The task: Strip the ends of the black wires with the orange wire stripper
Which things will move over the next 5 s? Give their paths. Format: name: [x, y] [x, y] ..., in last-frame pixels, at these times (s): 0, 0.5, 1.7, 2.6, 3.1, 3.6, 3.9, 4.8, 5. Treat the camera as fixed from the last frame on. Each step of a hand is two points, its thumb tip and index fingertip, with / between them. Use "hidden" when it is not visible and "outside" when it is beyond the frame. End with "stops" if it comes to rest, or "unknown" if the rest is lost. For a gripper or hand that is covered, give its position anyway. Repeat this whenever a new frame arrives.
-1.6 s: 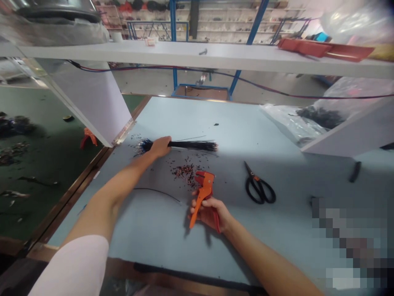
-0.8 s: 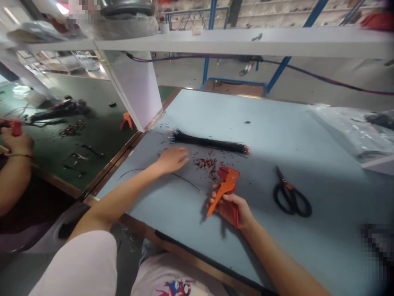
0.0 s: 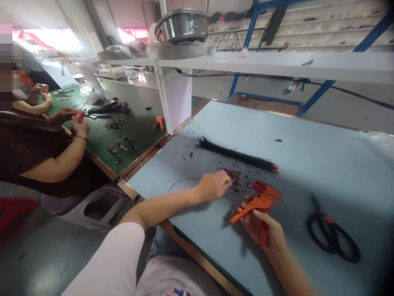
orange wire stripper: [261, 203] [286, 201] [273, 201] [225, 220] stops
single black wire: [200, 179] [225, 168] [237, 121] [314, 204] [296, 198] [251, 171] [236, 182] [211, 180] [208, 187]
left hand: [230, 183]/[228, 184] [225, 181]/[228, 181] [204, 146]/[202, 149] [235, 195]/[236, 195] [232, 191]/[231, 193] [204, 159]/[209, 156] [243, 206]/[244, 205] [233, 197]/[235, 198] [225, 181]/[225, 182]
right hand: [253, 210]/[251, 198] [276, 197]/[273, 198] [262, 205]/[261, 207] [281, 200]/[268, 198] [286, 199]/[276, 200] [305, 197]/[294, 198] [254, 204]/[244, 202] [256, 203]/[250, 202] [249, 206]/[244, 204]

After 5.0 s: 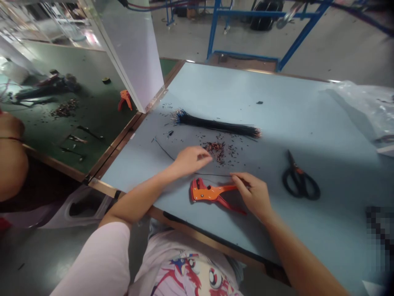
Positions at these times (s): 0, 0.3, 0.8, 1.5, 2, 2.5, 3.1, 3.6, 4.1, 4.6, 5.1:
single black wire: [190, 171] [185, 169] [182, 164] [185, 170] [184, 170] [185, 166] [170, 166] [203, 151] [183, 164] stops
left hand: [209, 157]/[209, 158] [159, 134]/[155, 131] [153, 124]/[153, 121] [170, 135]/[168, 134] [165, 134]/[165, 136] [220, 171]/[220, 168] [197, 171]/[198, 175] [184, 149]/[186, 151] [199, 168]/[200, 161] [225, 180]/[226, 177] [225, 182]/[225, 182]
right hand: [234, 177]/[229, 176] [229, 180]/[225, 180] [228, 181]/[224, 180] [222, 182]/[218, 181] [223, 182]/[218, 182] [230, 182]/[224, 179] [226, 182]/[223, 180] [254, 168]/[252, 167] [227, 184]/[228, 182] stops

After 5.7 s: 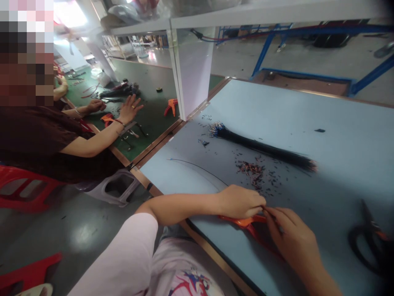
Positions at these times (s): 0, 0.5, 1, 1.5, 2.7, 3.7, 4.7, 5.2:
orange wire stripper: [245, 222] [245, 222] [248, 219] [314, 206] [298, 213] [297, 217] [302, 218] [330, 214]
single black wire: [217, 178] [217, 178] [202, 166] [202, 168] [216, 166] [223, 169] [223, 172] [215, 166]
left hand: [262, 209]/[260, 210] [260, 207]/[259, 208] [250, 175]/[249, 172] [246, 166]/[244, 167] [255, 178]/[259, 179] [261, 187]/[266, 189] [263, 190]/[264, 192] [250, 166]/[252, 167]
right hand: [266, 214]/[264, 210] [267, 214]/[267, 207] [259, 238]/[258, 212] [306, 227]/[284, 204] [278, 220]/[270, 212] [276, 227]/[269, 227] [272, 224]/[278, 240] [304, 217]/[296, 219]

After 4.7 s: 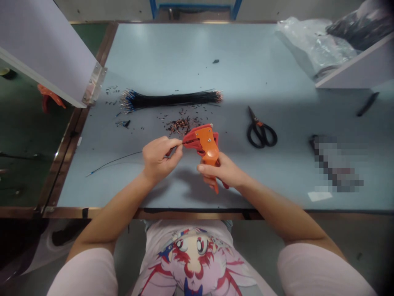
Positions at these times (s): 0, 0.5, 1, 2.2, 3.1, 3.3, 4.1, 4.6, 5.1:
orange wire stripper: [209, 151] [222, 136] [219, 139] [215, 140] [207, 150] stops
single black wire: [137, 153] [124, 152] [145, 150] [136, 151] [141, 150] stops
left hand: [181, 145]/[183, 146] [161, 129]/[163, 129] [192, 157]/[194, 155] [177, 139]/[179, 139] [179, 139]/[181, 138] [179, 140]/[181, 139] [181, 142]/[182, 143] stops
right hand: [196, 170]/[206, 176] [213, 148]/[212, 152] [202, 154]/[204, 148] [204, 153]/[204, 148] [200, 167]/[198, 166] [200, 167]/[198, 168] [198, 167]/[202, 175] stops

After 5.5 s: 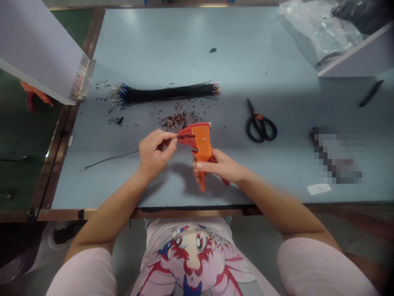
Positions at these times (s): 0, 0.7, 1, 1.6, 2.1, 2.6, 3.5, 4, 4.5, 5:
single black wire: [134, 152] [134, 153] [134, 154] [132, 154] [118, 154] [121, 153] [144, 156] [147, 160] stops
left hand: [175, 139]/[178, 139] [176, 140]/[178, 141] [175, 142]/[177, 143] [173, 141]/[175, 145] [157, 129]/[157, 130] [163, 130]/[164, 131] [187, 148]/[189, 148] [195, 155]/[195, 152] [199, 158]/[196, 157] [199, 155]/[195, 154]
right hand: [194, 167]/[196, 172] [194, 165]/[199, 174] [193, 165]/[200, 176] [197, 155]/[203, 167] [203, 155]/[200, 156] [197, 160]/[194, 155] [201, 168]/[194, 161] [206, 177]/[196, 174] [204, 174]/[202, 174] [199, 166]/[203, 171]

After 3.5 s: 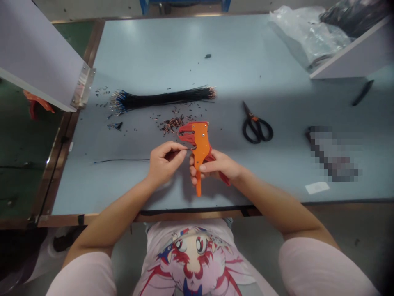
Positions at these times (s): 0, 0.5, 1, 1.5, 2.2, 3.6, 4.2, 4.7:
orange wire stripper: [201, 150] [202, 158] [202, 157] [201, 154] [206, 140] [200, 150] stops
single black wire: [143, 160] [145, 164] [145, 165] [145, 166] [125, 164] [132, 158] stops
left hand: [185, 151]/[186, 151] [192, 157]/[192, 155] [196, 160]/[193, 159] [196, 157]/[193, 156] [172, 141]/[173, 139] [172, 142]/[174, 143] stops
right hand: [199, 170]/[192, 164] [203, 179]/[193, 176] [201, 176]/[199, 176] [196, 168]/[200, 172] [206, 142]/[198, 150] [193, 169]/[193, 167] [194, 168]/[197, 170] [193, 169]/[199, 175]

